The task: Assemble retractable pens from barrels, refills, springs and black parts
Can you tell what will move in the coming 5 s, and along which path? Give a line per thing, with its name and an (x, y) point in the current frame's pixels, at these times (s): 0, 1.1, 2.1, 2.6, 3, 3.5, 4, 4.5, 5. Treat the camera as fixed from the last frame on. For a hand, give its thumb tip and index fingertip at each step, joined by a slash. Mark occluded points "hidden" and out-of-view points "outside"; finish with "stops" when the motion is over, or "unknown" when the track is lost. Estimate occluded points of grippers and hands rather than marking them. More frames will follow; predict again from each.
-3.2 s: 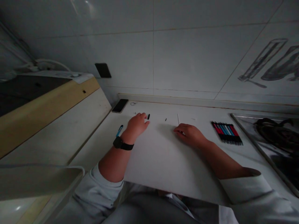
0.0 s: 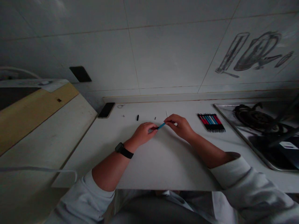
blue pen barrel: (161, 126) (168, 133) (169, 144) stops
black pen grip section: (138, 118) (138, 118) (138, 118) (137, 118) (142, 117) (165, 119) (163, 123) stops
small metal pen tip: (123, 116) (123, 116) (124, 114) (125, 112) (125, 113) (133, 110) (155, 122) stops
left hand: (157, 131)/(158, 129) (143, 118)/(143, 116) (128, 114)/(127, 114) (125, 111)/(124, 112) (126, 111)/(125, 111) (134, 111)/(132, 110) (156, 123)/(155, 122) stops
right hand: (166, 123)/(164, 123) (165, 124)/(166, 123) (164, 126)/(162, 126) (141, 117)/(137, 117) (143, 119)/(142, 118) (165, 120)/(163, 119) (164, 125)/(162, 123) stops

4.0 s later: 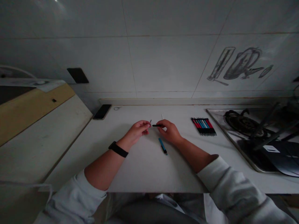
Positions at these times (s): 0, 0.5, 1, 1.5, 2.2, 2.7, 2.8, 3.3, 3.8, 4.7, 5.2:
black pen grip section: (157, 126) (156, 126) (156, 127) (155, 126) (154, 127) (154, 127) (154, 127) (145, 120) (144, 119) (152, 127) (151, 124)
small pen spring: (150, 121) (150, 121) (150, 121) (150, 121) (150, 121) (150, 121) (150, 121) (150, 121) (150, 121) (156, 124) hidden
left hand: (151, 126)/(150, 125) (151, 127)/(151, 125) (152, 128)/(151, 127) (151, 128)/(150, 126) (151, 128)/(150, 127) (152, 127)/(150, 126) (152, 128)/(151, 126) (146, 122)/(147, 122) (146, 121)/(147, 122) (153, 129)/(153, 129) (152, 126)/(154, 127)
right hand: (159, 128)/(156, 126) (158, 128)/(155, 127) (158, 129)/(155, 128) (158, 129)/(157, 125) (157, 130)/(157, 128) (157, 130)/(156, 127) (157, 130)/(156, 128) (157, 123)/(155, 121) (152, 122)/(151, 123) (157, 123)/(158, 123) (165, 119)/(163, 118)

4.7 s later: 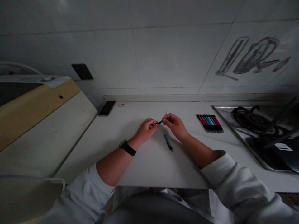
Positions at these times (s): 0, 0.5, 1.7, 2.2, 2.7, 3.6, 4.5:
blue pen barrel: (168, 142) (168, 142) (168, 142) (168, 142) (168, 142) (166, 128) (171, 115)
black pen grip section: (158, 123) (157, 120) (157, 122) (156, 123) (156, 124) (151, 114) (154, 119)
thin white pen refill: (166, 112) (166, 112) (166, 120) (163, 122) (163, 123) (154, 108) (162, 117)
left hand: (158, 125)/(158, 126) (157, 123)/(159, 124) (155, 124)/(156, 122) (156, 126)/(157, 124) (157, 125)/(157, 124) (152, 117)/(152, 115) (154, 122)/(154, 120)
right hand: (162, 120)/(163, 119) (171, 116)/(168, 114) (166, 119)/(164, 120) (164, 122)/(162, 123) (165, 125)/(158, 119) (164, 125)/(163, 126) (170, 116)/(167, 115)

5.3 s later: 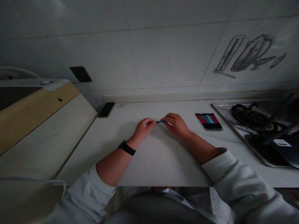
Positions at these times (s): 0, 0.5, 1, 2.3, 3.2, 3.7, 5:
blue pen barrel: (163, 122) (162, 123) (161, 122) (161, 123) (161, 123) (163, 122) (183, 112)
black pen grip section: (156, 123) (155, 123) (155, 123) (155, 124) (155, 123) (157, 122) (180, 120)
right hand: (163, 122)/(160, 121) (163, 123)/(160, 122) (163, 122)/(160, 122) (163, 122)/(160, 122) (163, 123)/(160, 122) (164, 122)/(162, 119) (183, 104)/(185, 102)

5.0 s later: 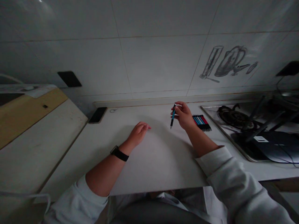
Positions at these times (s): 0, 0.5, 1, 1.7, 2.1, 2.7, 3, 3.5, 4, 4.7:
blue pen barrel: (173, 115) (172, 116) (192, 107) (191, 120) (190, 121) stops
black pen grip section: (172, 123) (172, 123) (188, 115) hidden hidden hidden hidden hidden hidden hidden
left hand: (148, 125)/(150, 129) (149, 126)/(151, 130) (150, 127)/(151, 131) (149, 127)/(151, 131) (150, 128)/(151, 131) (150, 128)/(151, 132) (151, 130)/(152, 132) (153, 134)/(154, 134) stops
right hand: (174, 107)/(176, 105) (174, 107)/(176, 105) (194, 99)/(196, 98) (185, 115)/(183, 112) (186, 116)/(185, 114) (188, 114)/(187, 112) (189, 109)/(187, 109) (160, 123)/(160, 124) (156, 131)/(154, 131) (159, 127)/(158, 128)

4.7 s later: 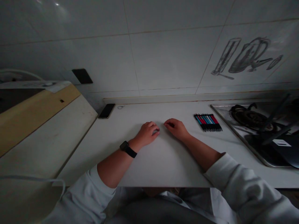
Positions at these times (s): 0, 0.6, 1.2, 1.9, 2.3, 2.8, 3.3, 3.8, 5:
bunch of red, blue and black pens: (208, 122) (208, 122) (208, 122) (206, 121) (204, 121) (182, 122) (171, 125) (164, 131) (164, 137)
left hand: (159, 133)/(159, 131) (159, 133)/(160, 132) (158, 132)/(160, 130) (159, 132)/(160, 131) (159, 133)/(161, 131) (159, 132)/(161, 130) (160, 126)/(159, 118) (161, 129)/(164, 122) (161, 130)/(158, 131)
right hand: (166, 125)/(164, 126) (166, 124)/(164, 121) (207, 110)/(215, 106) (198, 123)/(210, 116) (198, 124)/(202, 122) (184, 126)/(182, 121) (165, 126)/(164, 121) (157, 134)/(158, 132) (163, 136)/(164, 133)

